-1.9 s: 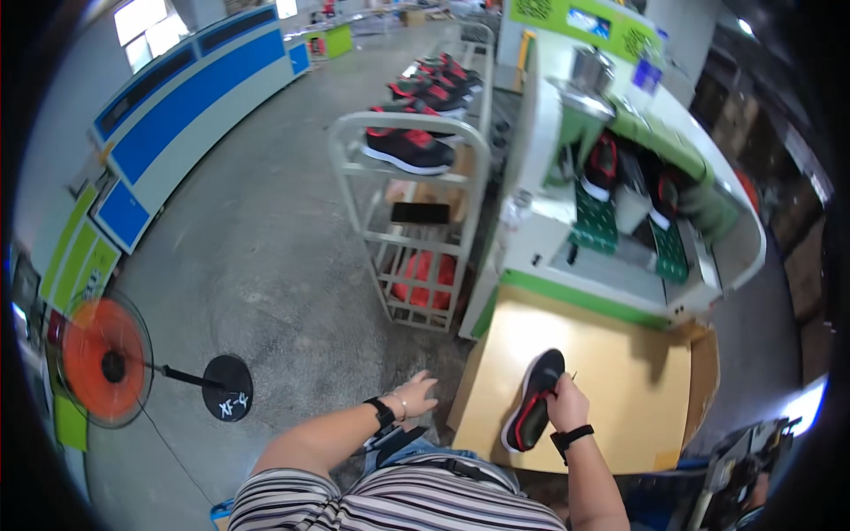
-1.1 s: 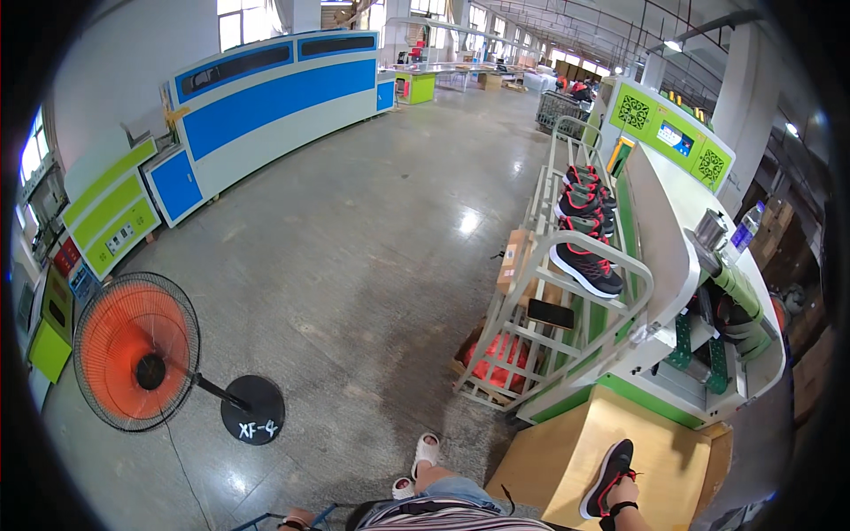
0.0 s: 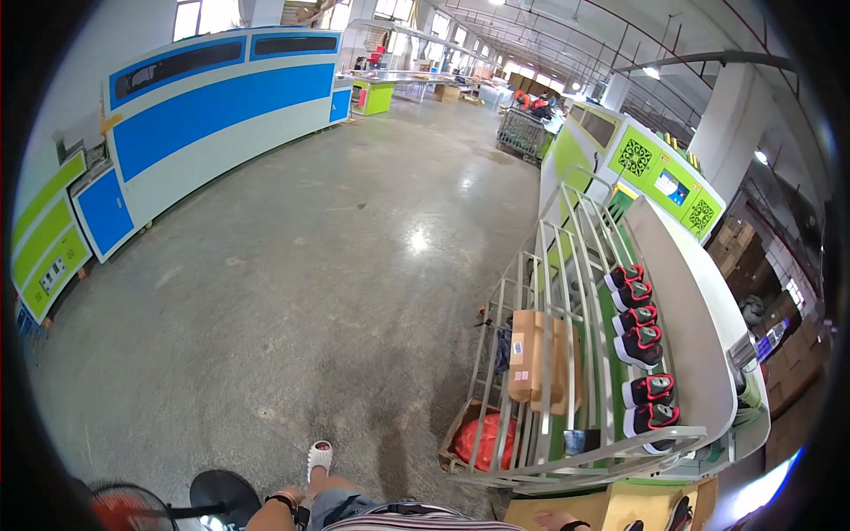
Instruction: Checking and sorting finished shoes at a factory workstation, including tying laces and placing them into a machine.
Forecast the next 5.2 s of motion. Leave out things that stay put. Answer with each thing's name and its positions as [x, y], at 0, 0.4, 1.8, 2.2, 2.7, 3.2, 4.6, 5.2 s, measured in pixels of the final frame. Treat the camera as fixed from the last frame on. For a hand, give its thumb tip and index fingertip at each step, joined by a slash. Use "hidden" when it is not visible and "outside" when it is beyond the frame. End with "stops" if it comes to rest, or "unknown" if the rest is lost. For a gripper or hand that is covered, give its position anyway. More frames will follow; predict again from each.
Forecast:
left hand: [322, 497]/[316, 499] [267, 410]/[266, 413] [287, 402]/[286, 402] [307, 406]/[306, 405] [290, 406]/[290, 405] [276, 407]/[282, 406] [470, 480]/[467, 478] [587, 529]/[603, 522]
right hand: [554, 516]/[554, 513] [498, 515]/[497, 515] [169, 330]/[145, 320] [170, 380]/[153, 376] [173, 389]/[166, 386] [181, 424]/[182, 419] outside outside

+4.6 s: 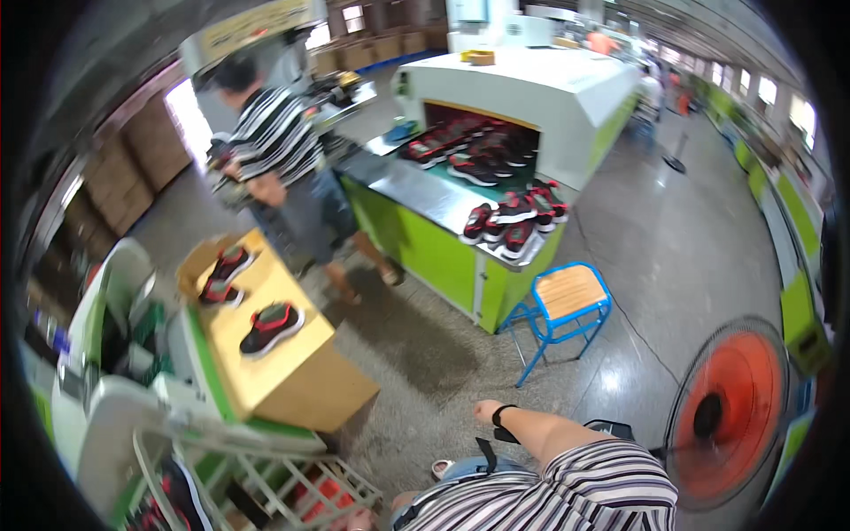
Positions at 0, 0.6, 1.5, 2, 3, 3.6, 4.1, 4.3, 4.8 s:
black sneaker with red collar: [271, 329] [271, 329] [272, 327] [277, 328] [265, 348] [265, 348] [265, 348] [254, 332] [238, 322]
black sneaker with red collar: hidden hidden hidden [192, 237] [192, 237] [209, 256] [263, 319] stops
black sneaker with red collar: [231, 264] [231, 264] [231, 264] [231, 264] [231, 264] [231, 264] [231, 264] [246, 262] [280, 282]
left hand: [371, 506]/[372, 506] [295, 381]/[280, 373] [297, 377]/[273, 374] [300, 379]/[275, 374] [308, 391]/[276, 395] [313, 393]/[282, 398] [262, 374]/[250, 377] [245, 337]/[235, 333] [257, 332]/[255, 334]
right hand: [476, 416]/[475, 413] [525, 435]/[528, 436] [299, 328]/[285, 303] [300, 324]/[290, 306] [248, 293]/[246, 284] [228, 251]/[225, 246] [259, 274]/[252, 267] [255, 255]/[249, 244] [298, 289]/[299, 273]

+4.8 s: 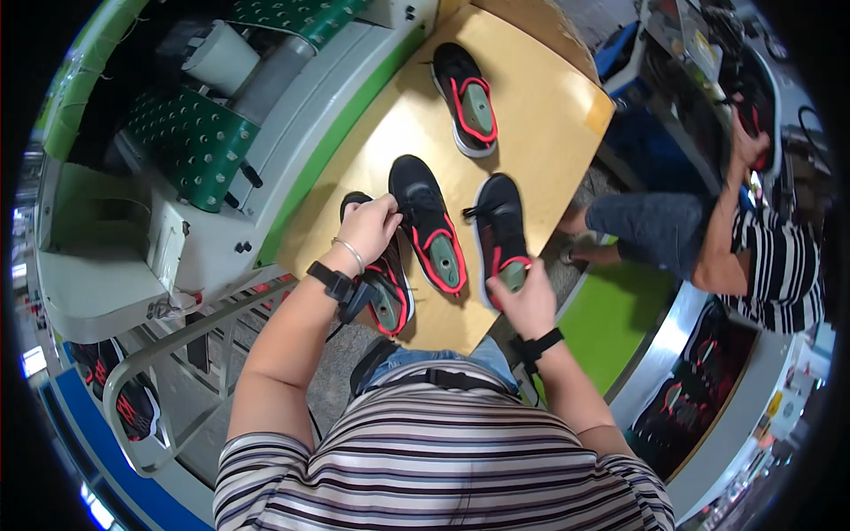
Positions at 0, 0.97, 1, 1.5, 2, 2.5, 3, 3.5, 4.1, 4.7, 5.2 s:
black sneaker with red collar: [426, 223] [422, 232] [422, 231] [428, 231] [403, 226] stops
black sneaker with red collar: [502, 239] [484, 271] [484, 270] [489, 263] [495, 255] [487, 243] [491, 244] [489, 244] [474, 268] [155, 131] [151, 144]
black sneaker with red collar: hidden [529, 117] [529, 117] [529, 117] [532, 114] [536, 217] [540, 219] [537, 217] [548, 210] outside [264, 17]
black sneaker with red collar: [465, 98] [465, 98] [465, 98] [465, 98] [465, 98] [465, 98] [465, 98] [465, 98] [465, 98] [465, 98] [444, 94]
left hand: [397, 218]/[391, 215] [433, 239]/[427, 236] [434, 233]/[427, 234] [416, 226]/[417, 215] [509, 314]/[487, 240] [501, 308]/[499, 243] [501, 310]/[502, 251] [501, 309]/[500, 248] [468, 257]/[456, 201] [173, 105]/[119, 121] [456, 257]/[406, 202]
right hand: [496, 280]/[527, 260] [505, 301]/[503, 289] [501, 310]/[498, 300] [501, 263]/[517, 253] [556, 116]/[578, 106] [565, 214]/[574, 221] [554, 251]/[559, 241] [558, 231]/[557, 226] [545, 244]/[573, 216] outside [454, 131]/[453, 83]

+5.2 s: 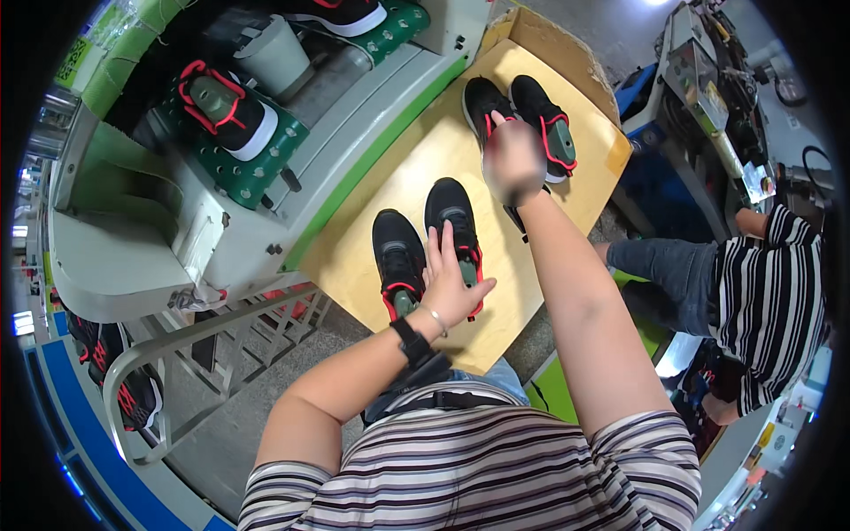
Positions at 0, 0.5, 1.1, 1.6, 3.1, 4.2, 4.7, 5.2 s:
black sneaker with red collar: [489, 122] [507, 259] [511, 264] [509, 263] outside stops
black sneaker with red collar: [545, 126] [545, 126] [545, 126] [545, 126] [532, 112] [459, 263] stops
black sneaker with red collar: hidden hidden hidden hidden [598, 116] [597, 119] [511, 271] [519, 274]
left hand: [487, 281]/[444, 223] [482, 287]/[448, 228] [483, 286]/[454, 227] [481, 285]/[453, 227] [383, 292]/[338, 251] [433, 311]/[380, 268] [432, 306]/[380, 270] [436, 296]/[381, 254]
right hand: [492, 159]/[496, 113] [532, 264]/[546, 235] [526, 299]/[532, 294] [526, 269]/[531, 262] [536, 118]/[576, 93] [593, 155]/[622, 140] [516, 344]/[515, 330] [547, 247]/[547, 221]

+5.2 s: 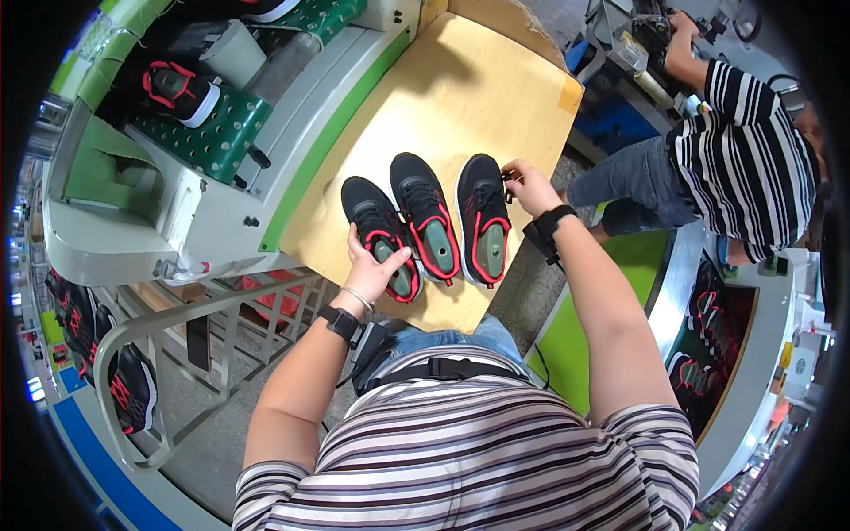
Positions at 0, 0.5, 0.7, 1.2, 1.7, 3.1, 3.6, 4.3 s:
black sneaker with red collar: [425, 216] [425, 216] [425, 216] [424, 219] [423, 220] [289, 2] [199, 14] [199, 14]
black sneaker with red collar: [483, 219] [482, 223] [478, 223] [480, 222] [482, 228] [185, 111] stops
black sneaker with red collar: hidden hidden hidden hidden [425, 119] [425, 119] [423, 104] [445, 232]
left hand: [407, 252]/[350, 226] [406, 245]/[359, 209] [401, 235]/[393, 225] [427, 241]/[426, 233] [412, 238]/[414, 221] [340, 199]/[329, 180] [419, 273]/[367, 233] [404, 259]/[358, 219]
right hand: [507, 191]/[501, 167] [495, 220]/[495, 212] [498, 222]/[491, 214] [499, 208]/[502, 195] [480, 243]/[508, 210] [346, 21]/outside [423, 128]/[458, 86] [483, 231]/[478, 213]

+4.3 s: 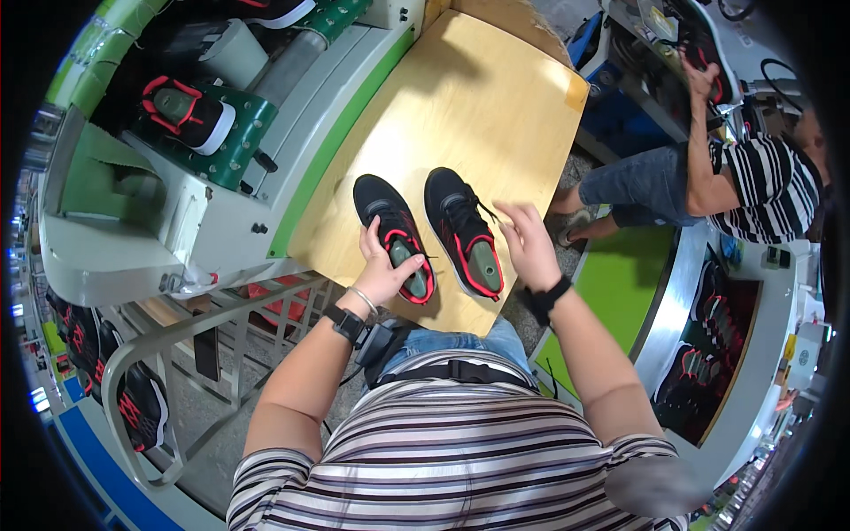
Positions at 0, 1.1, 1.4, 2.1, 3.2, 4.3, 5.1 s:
black sneaker with red collar: [393, 236] [396, 234] [397, 234] [388, 246] outside hidden hidden
black sneaker with red collar: [464, 231] [458, 236] [463, 233] [252, 156] [159, 128] stops
black sneaker with red collar: hidden [433, 143] [433, 143] [433, 143] [433, 143] [421, 236] [371, 235]
left hand: [421, 259]/[371, 219] [434, 253]/[384, 212] [427, 254]/[386, 211] [235, 173]/[294, 127] [405, 278]/[363, 229] [435, 268]/[436, 260] [401, 247]/[349, 221]
right hand: [502, 230]/[496, 211] [487, 231]/[484, 226] [481, 246]/[499, 205] [400, 258]/[428, 188] [372, 37]/outside [437, 283]/[457, 243] [400, 264]/[399, 250]

